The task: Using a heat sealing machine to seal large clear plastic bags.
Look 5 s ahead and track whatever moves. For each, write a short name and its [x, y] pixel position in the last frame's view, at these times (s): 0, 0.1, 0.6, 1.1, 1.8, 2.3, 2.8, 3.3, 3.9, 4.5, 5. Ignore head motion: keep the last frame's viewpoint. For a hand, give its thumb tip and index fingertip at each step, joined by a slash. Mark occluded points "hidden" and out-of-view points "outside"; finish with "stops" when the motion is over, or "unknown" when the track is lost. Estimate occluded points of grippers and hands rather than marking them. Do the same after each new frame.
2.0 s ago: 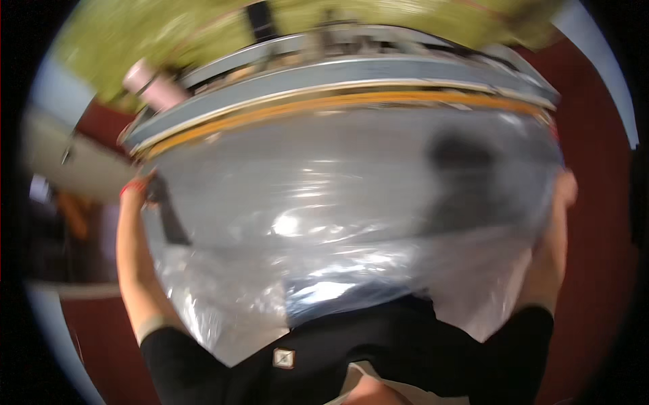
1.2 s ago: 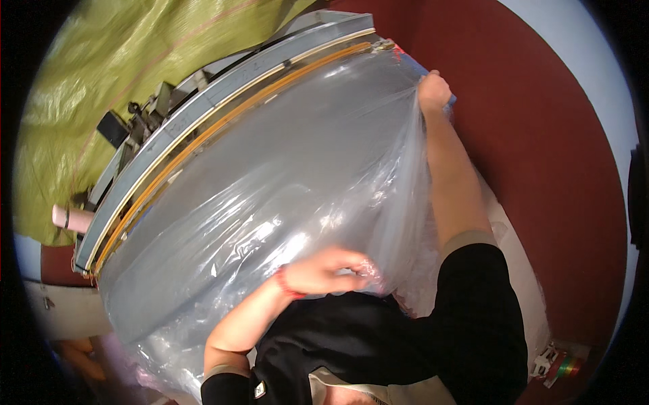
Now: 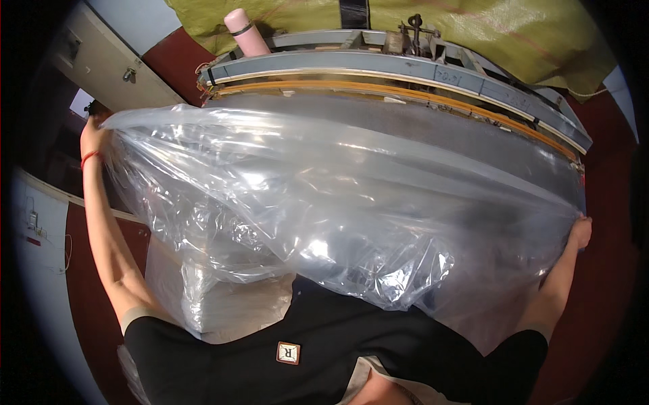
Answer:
large clear plastic bag: [330, 208] [329, 204] [355, 211] [364, 202] [403, 183] [402, 181] [380, 184] [324, 212] [328, 235] [397, 215] [419, 221]
left hand: [104, 125]/[103, 116] [125, 103]/[132, 78] [272, 166]/[273, 140] [287, 119]/[283, 115] [242, 87]/[243, 93] [235, 95]/[235, 95] [242, 112]/[242, 109] [234, 170]/[235, 164] [162, 174]/[165, 166] [209, 126]/[203, 117] [456, 287]/[485, 260]
right hand: [584, 214]/[586, 219] [583, 214]/[586, 220] [585, 215]/[586, 221] [594, 228]/[591, 230] [568, 152]/[567, 158] [576, 157]/[575, 161] [604, 193]/[607, 194] [320, 137]/[324, 134] [605, 235]/[602, 239] [583, 221]/[585, 227] [582, 218]/[584, 223]

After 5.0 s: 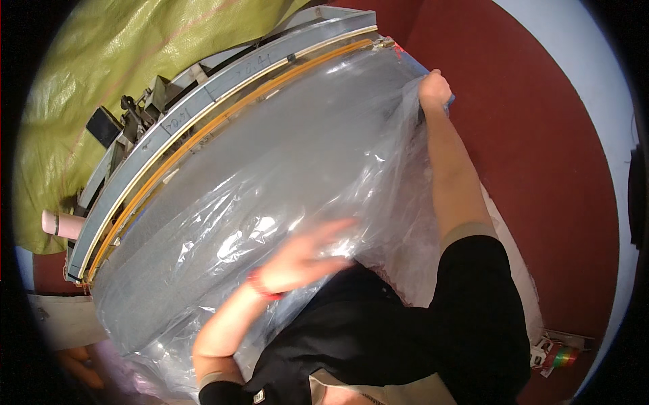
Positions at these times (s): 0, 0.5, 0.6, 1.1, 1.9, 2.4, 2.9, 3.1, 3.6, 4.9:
large clear plastic bag: [294, 223] [299, 228] [266, 232] [231, 275] [236, 267] [241, 264] [242, 237] [244, 218] [238, 220] [188, 318]
left hand: [343, 273]/[348, 223] [232, 282]/[245, 276] [124, 291]/[125, 266] [131, 374]/[117, 347] [156, 290]/[138, 276] [133, 269]/[121, 265] [102, 270]/[105, 271] [98, 267]/[103, 270] [97, 271]/[98, 271] [130, 279]/[124, 280]
right hand: [428, 76]/[434, 78] [429, 75]/[435, 76] [429, 75]/[436, 76] [429, 74]/[436, 73] [430, 72]/[436, 73] [456, 65]/[456, 67] [435, 44]/[435, 46] [379, 43]/[383, 47] [380, 38]/[383, 40] [138, 270]/[137, 272]

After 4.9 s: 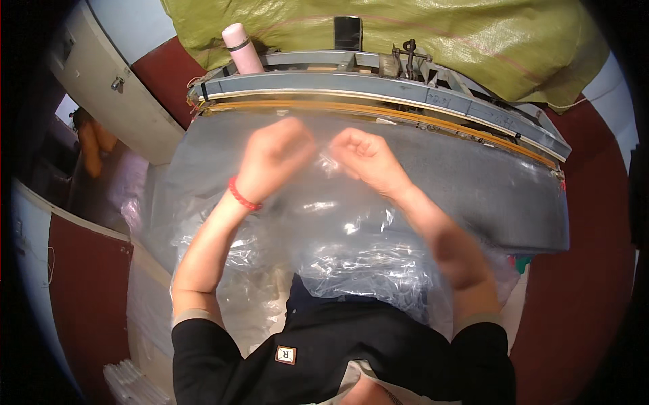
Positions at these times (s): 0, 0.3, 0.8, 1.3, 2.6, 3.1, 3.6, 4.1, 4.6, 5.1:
large clear plastic bag: [330, 223] [333, 211] [348, 214] [400, 245] [362, 237] [363, 216] [366, 221] [378, 221] [396, 204] [390, 206]
left hand: [313, 148]/[309, 143] [293, 158]/[292, 148] [255, 174]/[256, 169] [266, 147]/[265, 154] [130, 141]/[133, 132] [284, 168]/[285, 138] [290, 142]/[283, 137] [283, 116]/[279, 116] [239, 103]/[239, 109] [236, 108]/[236, 108]
right hand: [332, 151]/[325, 150] [434, 114]/[431, 111] [564, 210]/[565, 214] [565, 217]/[567, 215] [566, 211]/[567, 216] [567, 213]/[568, 217] [577, 219]/[575, 220] [593, 226]/[589, 224] [545, 160]/[545, 164] [559, 167]/[559, 170]

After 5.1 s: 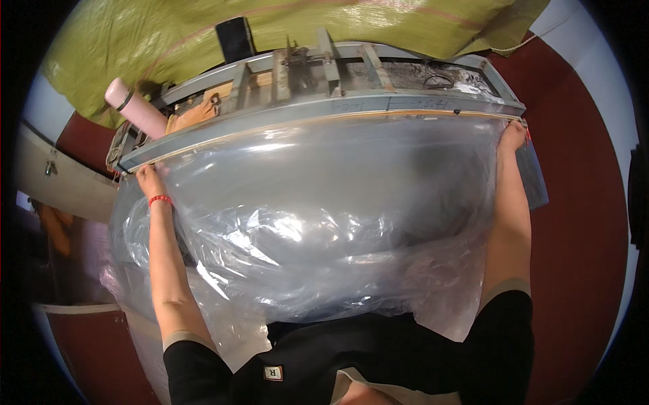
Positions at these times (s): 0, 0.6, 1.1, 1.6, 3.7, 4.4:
large clear plastic bag: [330, 223] [275, 243] [336, 233] [331, 241] [335, 240] [336, 239]
left hand: [151, 162]/[152, 162] [132, 223]/[131, 217] [202, 290]/[199, 276] [277, 294]/[280, 279] [239, 170]/[224, 154] [245, 157]/[236, 152]
right hand: [515, 120]/[516, 122] [315, 156]/[323, 154] [505, 161]/[508, 164] [505, 162]/[509, 165] [530, 199]/[529, 203] [531, 194]/[530, 197]

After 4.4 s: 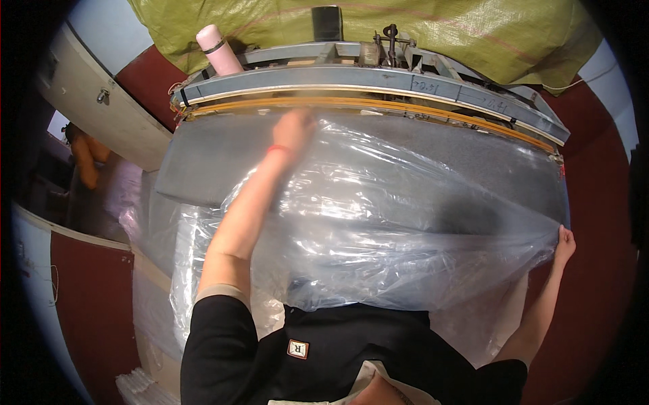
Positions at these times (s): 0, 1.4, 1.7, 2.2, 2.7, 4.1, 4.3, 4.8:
large clear plastic bag: [380, 223] [380, 205] [367, 219] [350, 246] [378, 249] [396, 233] [398, 233] [417, 240]
left hand: [316, 124]/[309, 117] [240, 130]/[235, 131] [283, 138]/[289, 136] [350, 197]/[345, 172] [329, 253]/[336, 249] [410, 264]/[424, 238] [449, 317]/[465, 304] [403, 290]/[402, 284]
right hand: [562, 227]/[561, 230] [538, 169]/[540, 172] [561, 217]/[567, 216] [343, 131]/[339, 141] [474, 110]/[464, 115] [563, 195]/[563, 202] [558, 190]/[558, 196] [558, 190]/[558, 196]

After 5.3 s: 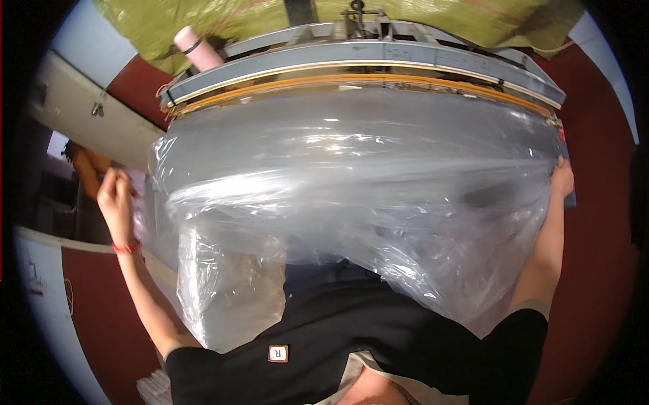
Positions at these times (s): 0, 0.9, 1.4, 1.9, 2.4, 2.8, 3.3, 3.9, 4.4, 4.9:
large clear plastic bag: [345, 202] [333, 192] [344, 202] [354, 199] [364, 174] [366, 175] [331, 179] [384, 202] [377, 207] [357, 212]
left hand: [124, 176]/[128, 180] [183, 176]/[189, 151] [253, 159]/[253, 141] [245, 119]/[245, 120] [209, 103]/[211, 109] [203, 107]/[203, 108] [183, 128]/[179, 128] [271, 182]/[262, 149] [226, 199]/[223, 191] [240, 202]/[242, 197]
right hand: [560, 157]/[563, 163] [562, 158]/[564, 163] [566, 160]/[568, 164] [595, 171]/[590, 168] [533, 104]/[532, 110] [547, 114]/[548, 116] [378, 77]/[386, 67] [539, 149]/[542, 155] [546, 153]/[550, 158] [546, 152]/[549, 159]

